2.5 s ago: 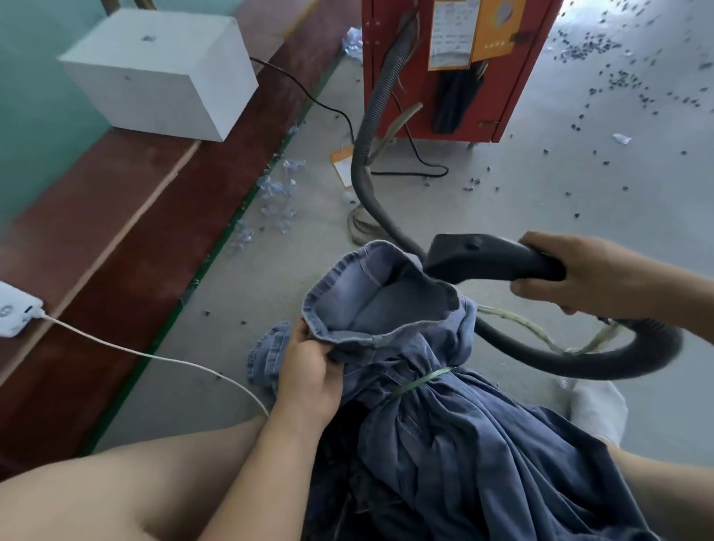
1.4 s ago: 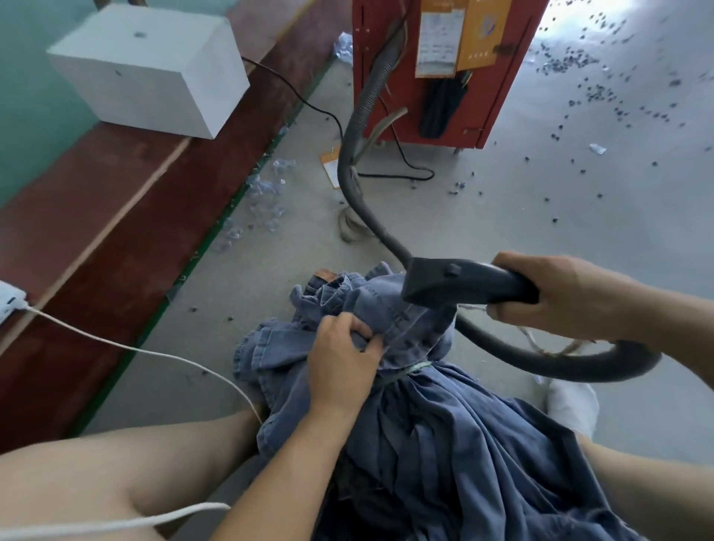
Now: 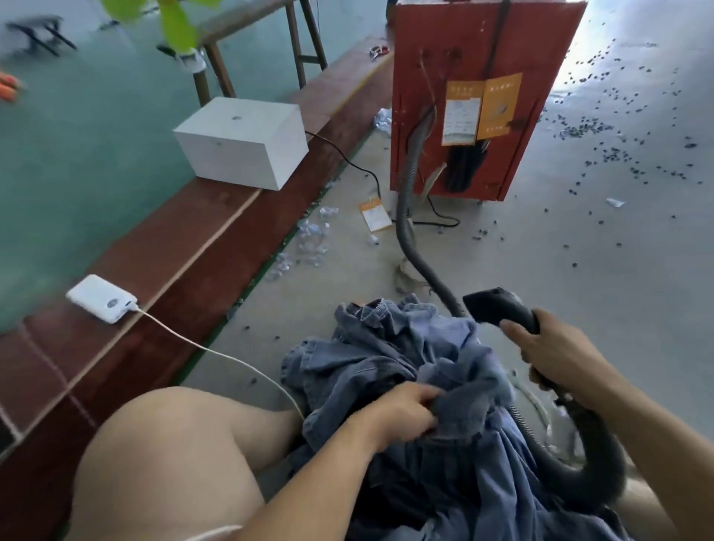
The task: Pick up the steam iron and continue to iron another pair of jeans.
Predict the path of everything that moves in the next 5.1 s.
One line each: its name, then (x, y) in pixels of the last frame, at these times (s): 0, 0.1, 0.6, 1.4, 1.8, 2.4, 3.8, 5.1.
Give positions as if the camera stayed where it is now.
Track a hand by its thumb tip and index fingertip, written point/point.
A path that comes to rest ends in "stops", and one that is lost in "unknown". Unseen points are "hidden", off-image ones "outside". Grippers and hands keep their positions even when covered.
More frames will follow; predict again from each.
black handheld steam iron with hose: (508, 312) (518, 298) (473, 312) (439, 354) (437, 322) (449, 298) (460, 364) (470, 318)
bundle of blue jeans: (430, 424) (431, 420) (426, 413) (421, 416) (420, 409) (423, 417) (449, 441) (439, 440)
left hand: (430, 419)/(462, 406) (401, 430)/(434, 434) (400, 422)/(392, 426) (335, 356)/(318, 367) (346, 339)/(345, 325) (351, 368)/(361, 330) (405, 379)/(407, 377) (400, 395)/(420, 399)
right hand: (503, 321)/(518, 336) (515, 309)/(531, 324) (475, 332)/(493, 338) (445, 388)/(459, 375) (440, 349)/(453, 332) (458, 332)/(464, 311) (492, 391)/(485, 376) (491, 349)/(484, 333)

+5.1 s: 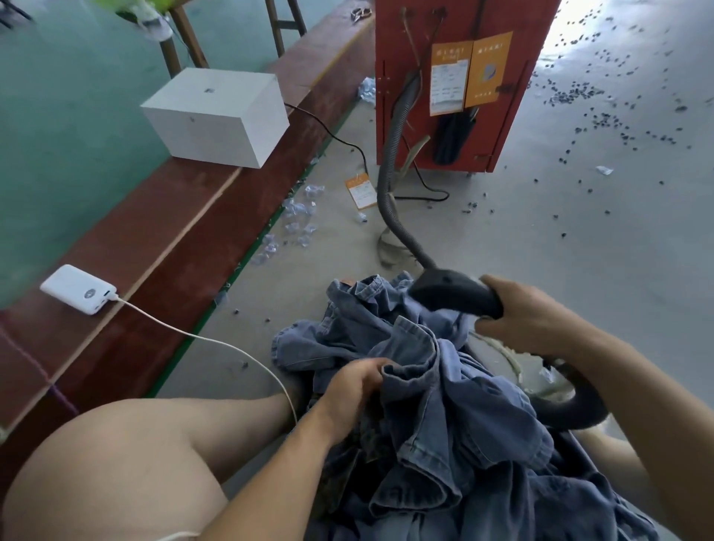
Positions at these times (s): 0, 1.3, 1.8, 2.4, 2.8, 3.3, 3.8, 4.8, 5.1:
black handheld steam iron with hose: (459, 292) (455, 277) (471, 277) (440, 297) (460, 287) (529, 318) (506, 317) (521, 290) (488, 345)
bundle of blue jeans: (430, 415) (423, 398) (427, 389) (425, 395) (436, 394) (452, 419) (459, 424) (455, 429) (459, 430)
left hand: (390, 373)/(410, 376) (360, 408)/(343, 416) (430, 406)/(419, 360) (324, 353)/(323, 360) (385, 355)/(399, 325) (437, 378)/(416, 354) (445, 385)/(414, 338) (405, 367)/(405, 349) (404, 365)/(403, 342)
right hand: (479, 323)/(473, 308) (470, 308)/(469, 292) (485, 307)/(486, 294) (457, 327)/(454, 308) (482, 320)/(480, 305) (558, 356)/(547, 338) (531, 350)/(524, 334) (539, 328)/(537, 310) (521, 374)/(509, 358)

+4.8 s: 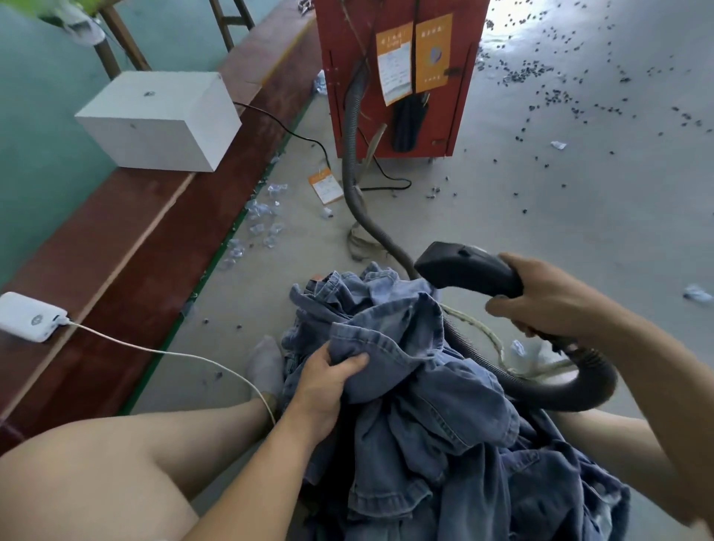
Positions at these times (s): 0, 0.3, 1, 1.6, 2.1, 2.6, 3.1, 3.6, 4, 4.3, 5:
black handheld steam iron with hose: (471, 269) (444, 326) (442, 268) (445, 307) (422, 290) (452, 310) (428, 258) (416, 261) (398, 284) (433, 251) (476, 266)
bundle of blue jeans: (422, 413) (424, 414) (418, 420) (421, 419) (417, 422) (418, 414) (402, 386) (385, 385) (395, 384) (396, 366) (393, 355)
left hand: (368, 357)/(368, 340) (366, 355)/(364, 333) (391, 340)/(383, 361) (372, 355)/(375, 330) (378, 352)/(378, 315) (360, 367)/(369, 383) (373, 351)/(374, 379) (331, 399)/(333, 416) (322, 299)/(300, 329) (322, 325)/(284, 308) (387, 355)/(390, 335)
right hand: (491, 304)/(486, 286) (477, 351)/(463, 337) (457, 309)/(454, 285) (474, 339)/(460, 317) (446, 322)/(440, 300) (481, 337)/(469, 317) (445, 291)/(439, 270) (437, 291)/(432, 273) (418, 313)/(412, 295) (448, 283)/(446, 266) (483, 299)/(488, 284)

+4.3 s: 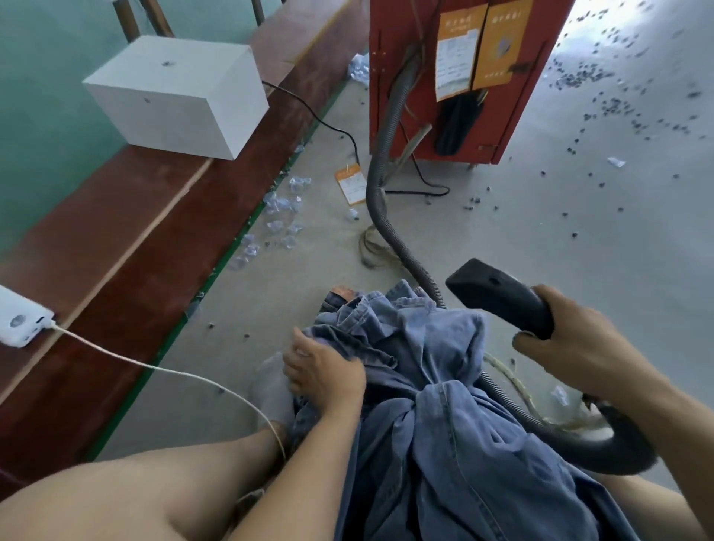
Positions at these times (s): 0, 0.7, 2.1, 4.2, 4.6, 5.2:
black handheld steam iron with hose: (501, 296) (549, 318) (542, 329) (388, 370) (470, 319) (495, 311)
bundle of blue jeans: (433, 422) (440, 421) (442, 460) hidden hidden (404, 438)
left hand: (347, 360)/(303, 335) (429, 416)/(439, 398) (420, 387)/(401, 353) unknown
right hand: (517, 339)/(518, 317) (555, 359)/(566, 344) (572, 381)/(553, 341) (423, 403)/(398, 371) (509, 357)/(485, 333) (529, 362)/(507, 336)

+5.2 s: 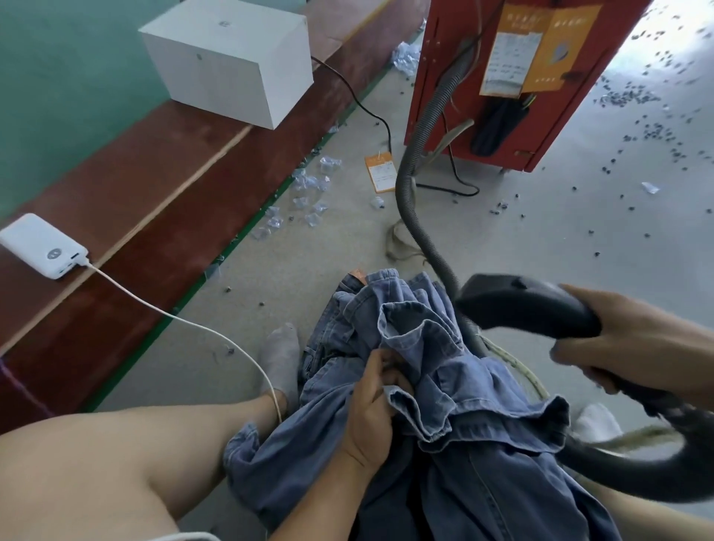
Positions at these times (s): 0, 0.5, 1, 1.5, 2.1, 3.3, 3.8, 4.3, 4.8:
black handheld steam iron with hose: (528, 306) (519, 302) (514, 291) (501, 345) (451, 334) (494, 294) (511, 298) (465, 317) (457, 318)
bundle of blue jeans: (418, 415) (414, 418) (412, 420) (410, 420) (410, 412) (419, 399) (419, 406) stops
left hand: (401, 378)/(415, 366) (425, 406)/(444, 353) (406, 405)/(424, 385) (356, 353)/(379, 380) (347, 340)/(365, 363) (419, 353)/(426, 325) (409, 357)/(415, 356) (412, 350)/(398, 314) (414, 354)/(402, 319)
right hand: (554, 358)/(537, 330) (548, 352)/(527, 320) (535, 339)/(529, 316) (546, 377)/(515, 357) (487, 366)/(457, 339) (514, 337)/(503, 308) (525, 338)/(528, 323) (489, 349)/(486, 334) (482, 347)/(475, 332)

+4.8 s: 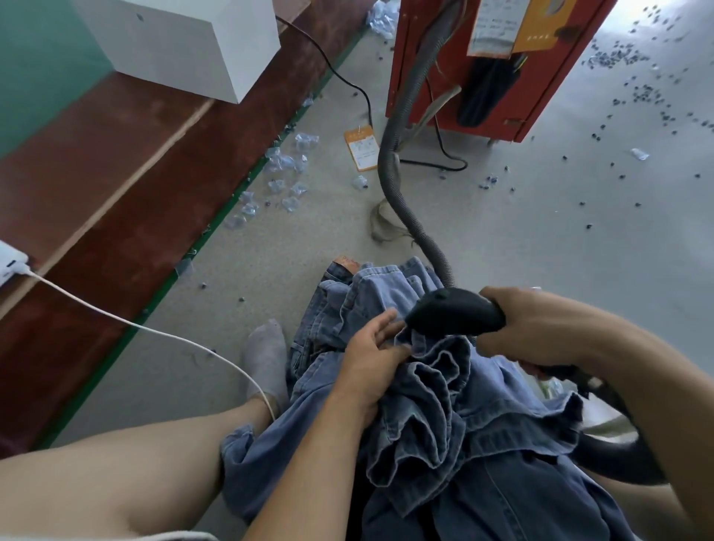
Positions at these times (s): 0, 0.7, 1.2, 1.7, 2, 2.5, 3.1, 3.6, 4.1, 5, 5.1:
black handheld steam iron with hose: (456, 312) (481, 298) (472, 311) (465, 313) (470, 295) (483, 297) (465, 321) (526, 310) (568, 318) (564, 299) (556, 288)
bundle of blue jeans: (415, 407) (419, 413) (424, 415) (424, 419) (423, 422) (426, 426) (427, 429) (432, 433) (441, 440) stops
left hand: (410, 351)/(395, 312) (412, 312)/(403, 334) (432, 329)/(415, 352) (420, 321)/(420, 342) (415, 328)/(425, 344) (413, 327)/(426, 337) (420, 335)/(428, 347) (432, 342)/(412, 317) (458, 353)/(448, 365) (414, 316)/(430, 317) (427, 332)/(445, 331)
right hand: (486, 344)/(477, 327) (505, 337)/(502, 320) (500, 346)/(497, 330) (489, 348)/(493, 332) (489, 327)/(496, 314) (510, 334)/(502, 315) (493, 354)/(483, 336) (550, 349)/(550, 334) (592, 363)/(592, 347) (582, 345)/(590, 332) (547, 333)/(568, 320)

